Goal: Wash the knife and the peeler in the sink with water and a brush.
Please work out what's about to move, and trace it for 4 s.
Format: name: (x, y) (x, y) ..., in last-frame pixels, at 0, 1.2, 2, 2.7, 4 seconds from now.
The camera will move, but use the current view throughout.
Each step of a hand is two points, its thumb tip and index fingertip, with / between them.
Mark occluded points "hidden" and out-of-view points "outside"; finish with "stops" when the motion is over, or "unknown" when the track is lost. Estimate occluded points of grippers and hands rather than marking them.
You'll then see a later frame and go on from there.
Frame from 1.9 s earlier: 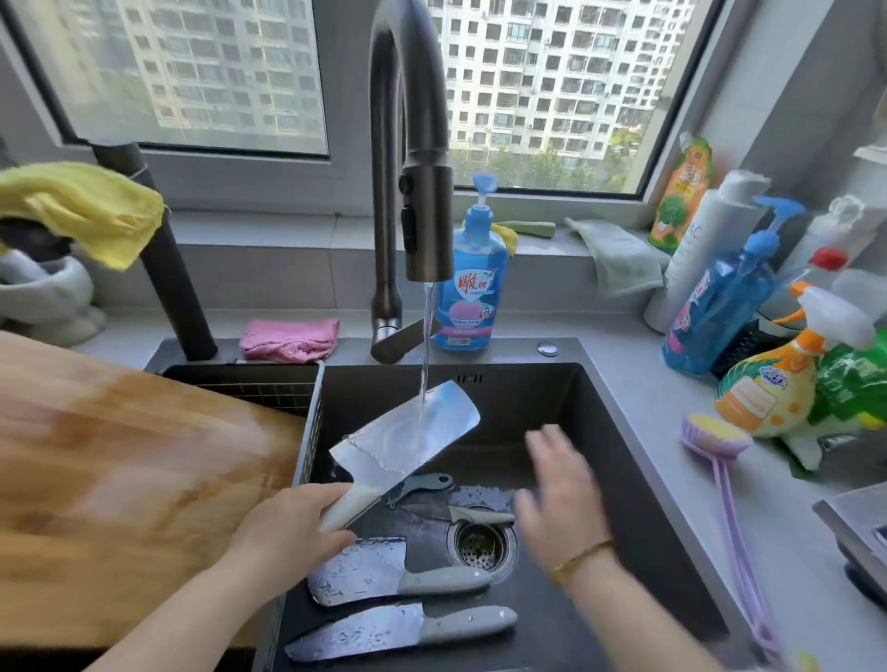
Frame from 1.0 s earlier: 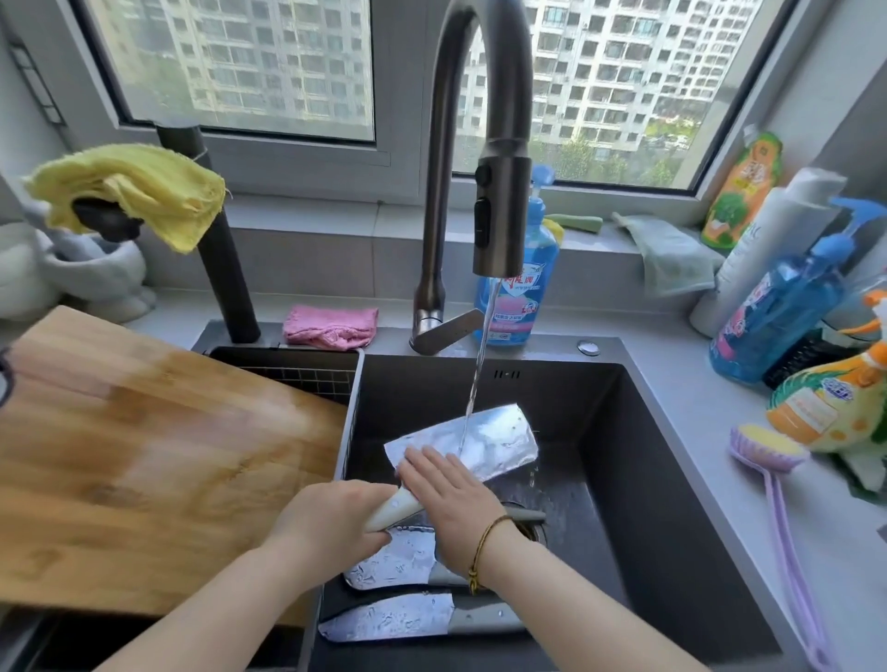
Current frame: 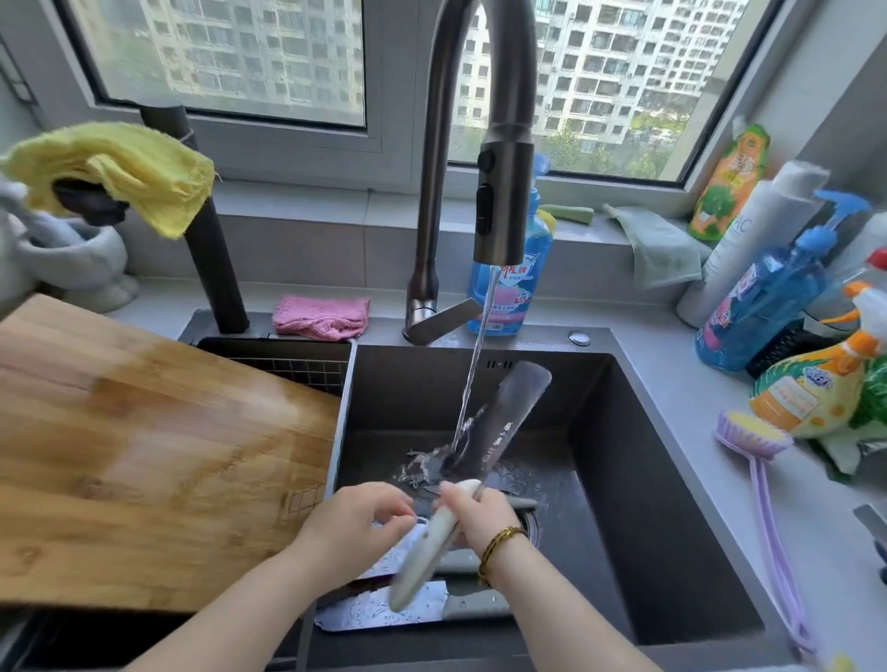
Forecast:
large white-handled cleaver: (481, 443) (455, 433) (474, 458) (317, 421) (299, 460)
left hand: (416, 503)/(428, 503) (453, 518)/(489, 457) (402, 462)/(401, 421) (363, 538)/(365, 561) (286, 569)/(258, 587)
right hand: (433, 486)/(429, 506) (489, 586)/(511, 529) (501, 502)/(522, 512) (337, 452)/(308, 486) (332, 466)/(310, 468)

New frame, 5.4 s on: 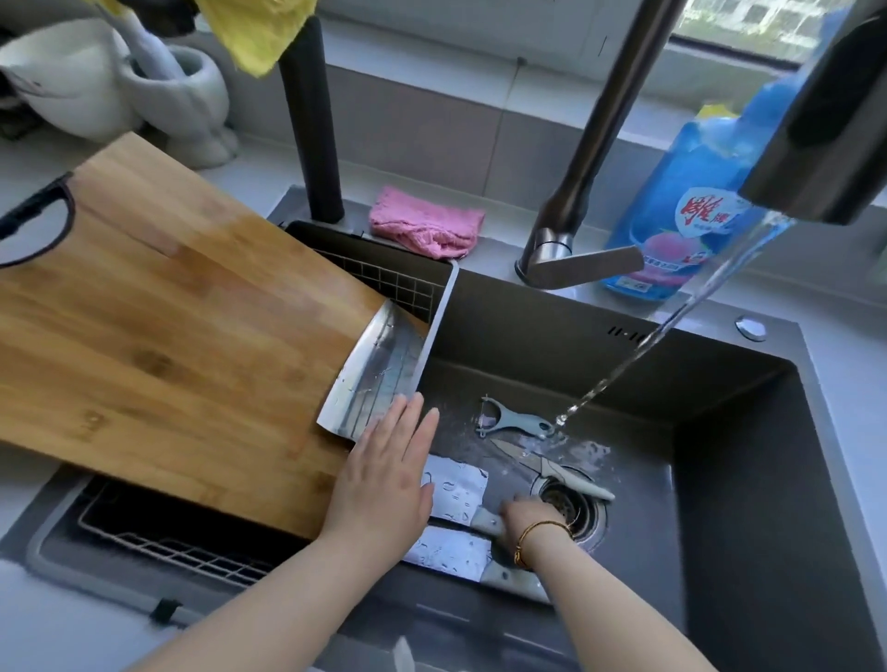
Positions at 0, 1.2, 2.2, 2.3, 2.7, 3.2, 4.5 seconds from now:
smaller white-handled cleaver: (460, 493) (586, 451) (565, 427) (560, 431) (524, 415) (531, 429) (510, 434)
purple dish brush: outside outside outside outside (729, 646) (744, 586) (689, 604)
left hand: (423, 512)/(426, 421) (593, 536)/(580, 553) (525, 496)/(503, 467) (515, 491)/(493, 461) (495, 470)/(482, 443) (493, 464)/(485, 445) (489, 477)/(481, 457)
right hand: (511, 519)/(506, 503) (579, 543)/(575, 546) outside outside (633, 535)/(630, 471) (668, 494)/(647, 502) (628, 509)/(616, 493)

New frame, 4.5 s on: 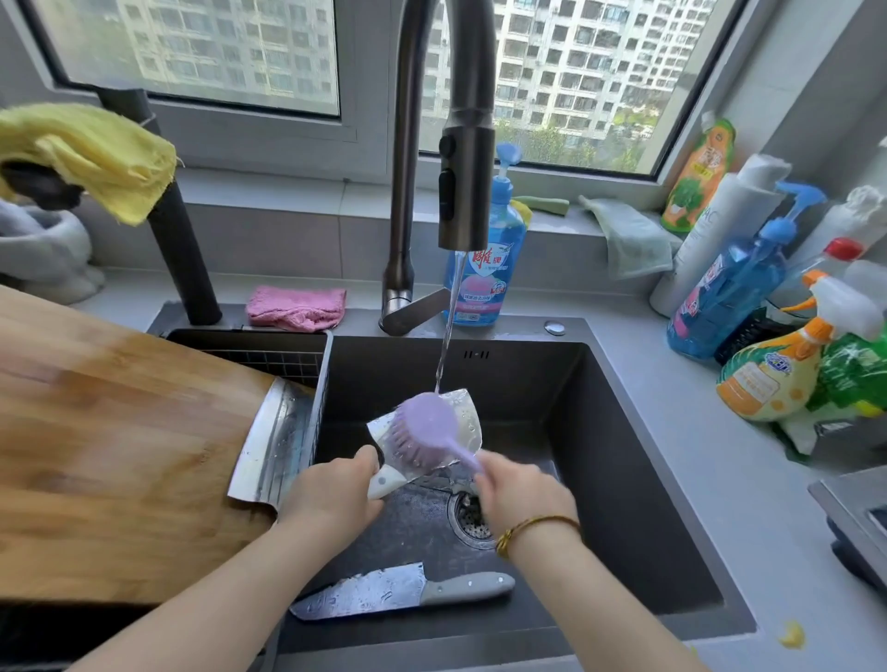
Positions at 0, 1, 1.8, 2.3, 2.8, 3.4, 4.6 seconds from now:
smaller white-handled cleaver: (392, 441) (454, 445) (433, 444) (429, 446) (434, 436) (436, 435) (405, 448)
purple dish brush: (474, 463) (514, 452) (493, 462) (473, 481) (593, 461) (710, 466) (711, 466)
left hand: (384, 479)/(372, 464) (419, 452)/(431, 482) (404, 450)/(422, 481) (396, 452)/(414, 481) (421, 478)/(419, 483) (402, 499)/(403, 505) (385, 493)/(382, 473)
right hand: (480, 460)/(476, 457) (521, 468)/(514, 428) (500, 467)/(488, 440) (483, 486)/(465, 453) (587, 478)/(579, 490) (715, 477)/(702, 495) (450, 474)/(446, 409)

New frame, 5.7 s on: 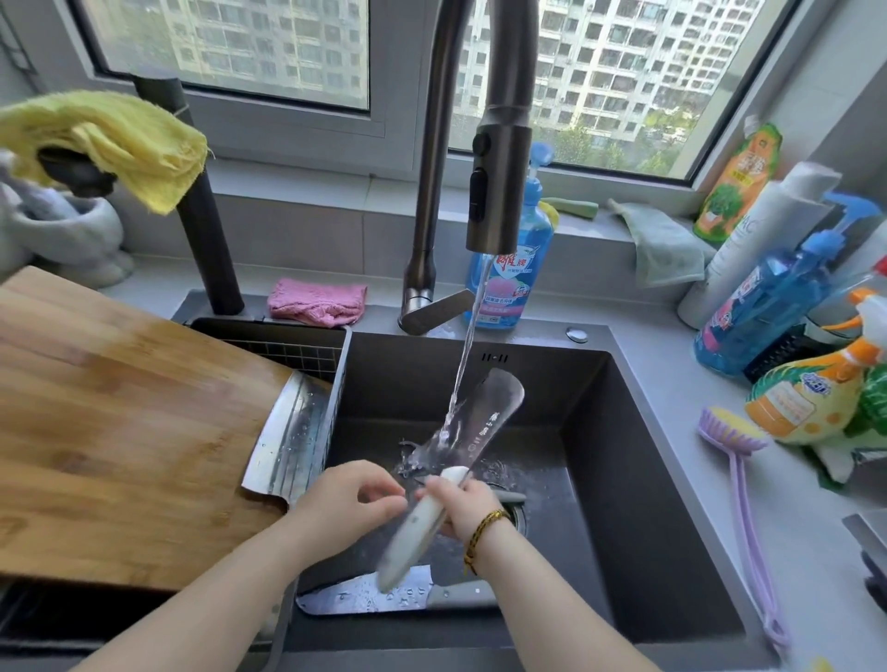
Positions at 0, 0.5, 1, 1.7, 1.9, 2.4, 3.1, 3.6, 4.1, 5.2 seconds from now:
smaller white-handled cleaver: (468, 436) (450, 447) (464, 442) (460, 444) (448, 441) (338, 422) (240, 422) (283, 429) (292, 422) (283, 424)
left hand: (407, 495)/(411, 492) (421, 501)/(438, 424) (413, 453)/(427, 390) (418, 459)/(428, 420) (410, 489)/(418, 490) (383, 513)/(386, 540) (217, 510)/(217, 537) (248, 511)/(249, 527) (291, 506)/(275, 516) (355, 482)/(337, 422)
right hand: (418, 485)/(417, 494) (482, 486)/(499, 491) (487, 503)/(506, 477) (492, 483)/(488, 471) (455, 486)/(458, 477) (356, 447)/(333, 466) (331, 428)/(314, 444) (337, 434)/(314, 451) (343, 455)/(318, 474) (450, 586)/(444, 570)

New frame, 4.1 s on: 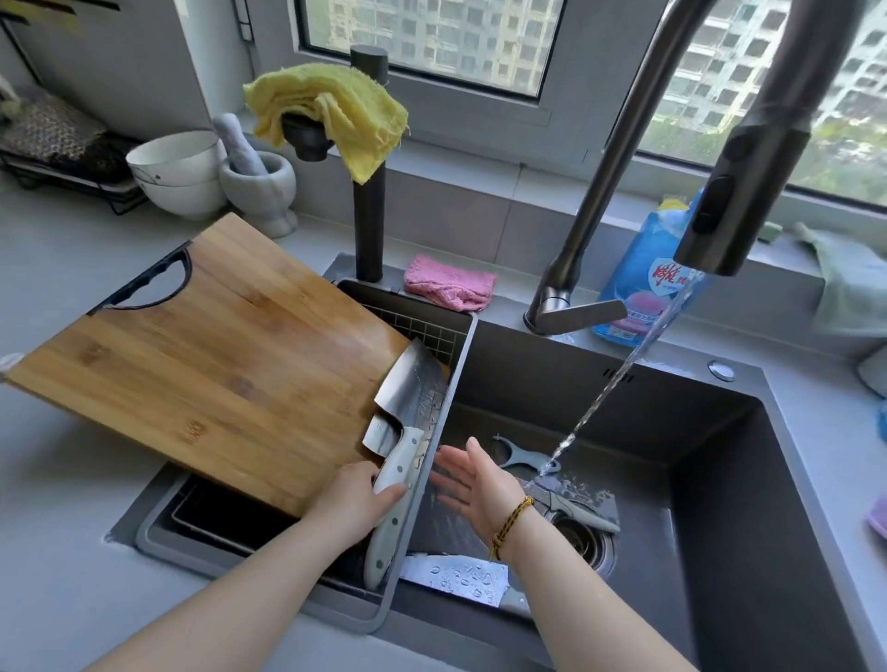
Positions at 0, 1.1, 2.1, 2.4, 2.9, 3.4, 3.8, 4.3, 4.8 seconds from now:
white-handled chef's knife: (484, 583) (489, 583) (618, 487) (628, 455) (602, 468) (576, 451) (567, 458) (541, 456) (553, 468)
purple dish brush: (879, 518) (879, 518) (879, 518) (879, 518) (879, 518) outside outside (656, 534) (674, 526)
left hand: (406, 476)/(387, 480) (468, 470)/(460, 408) (489, 481)/(474, 445) (598, 566)/(576, 522) (552, 546)/(544, 536) (538, 512)/(514, 508) (520, 510)/(523, 500) (504, 499)/(508, 480) (503, 508)/(511, 486)
right hand: (462, 441)/(432, 452) (529, 598)/(522, 578) (637, 528)/(621, 537) (623, 507)/(590, 507) (605, 507)/(592, 490) outside (884, 597)/(884, 599) (633, 532)/(620, 495) (657, 513)/(644, 512)

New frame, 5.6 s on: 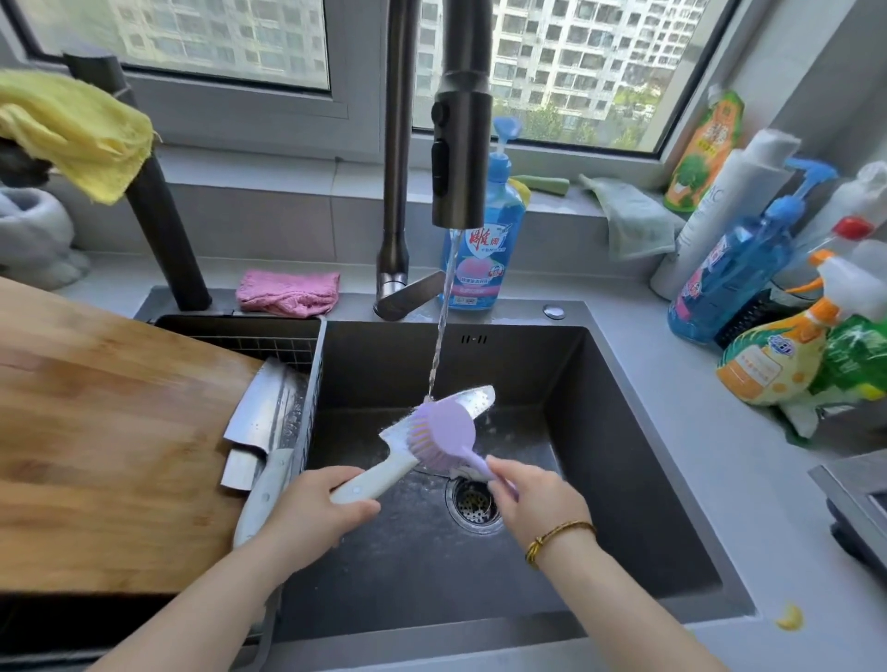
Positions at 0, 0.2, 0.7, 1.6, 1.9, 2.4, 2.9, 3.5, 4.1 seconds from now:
white-handled chef's knife: (403, 439) (441, 454) (434, 442) (433, 428) (414, 421) (427, 432) (391, 426) (391, 437) (433, 432)
purple dish brush: (492, 475) (533, 452) (504, 457) (493, 427) (483, 452) (500, 443) (472, 472) (476, 492) (668, 452)
left hand: (377, 498)/(379, 483) (391, 505)/(401, 510) (381, 473)/(413, 505) (399, 462)/(402, 502) (374, 466)/(395, 496) (384, 494)/(380, 513) (361, 494)/(350, 492) (368, 505)/(355, 511) (393, 505)/(385, 508)
right hand: (492, 468)/(483, 455) (530, 449)/(521, 430) (503, 461)/(493, 428) (485, 421)/(478, 401) (477, 446)/(468, 422) (497, 439)/(484, 413) (472, 469)/(450, 432) (471, 507)/(466, 491) (665, 455)/(645, 453)

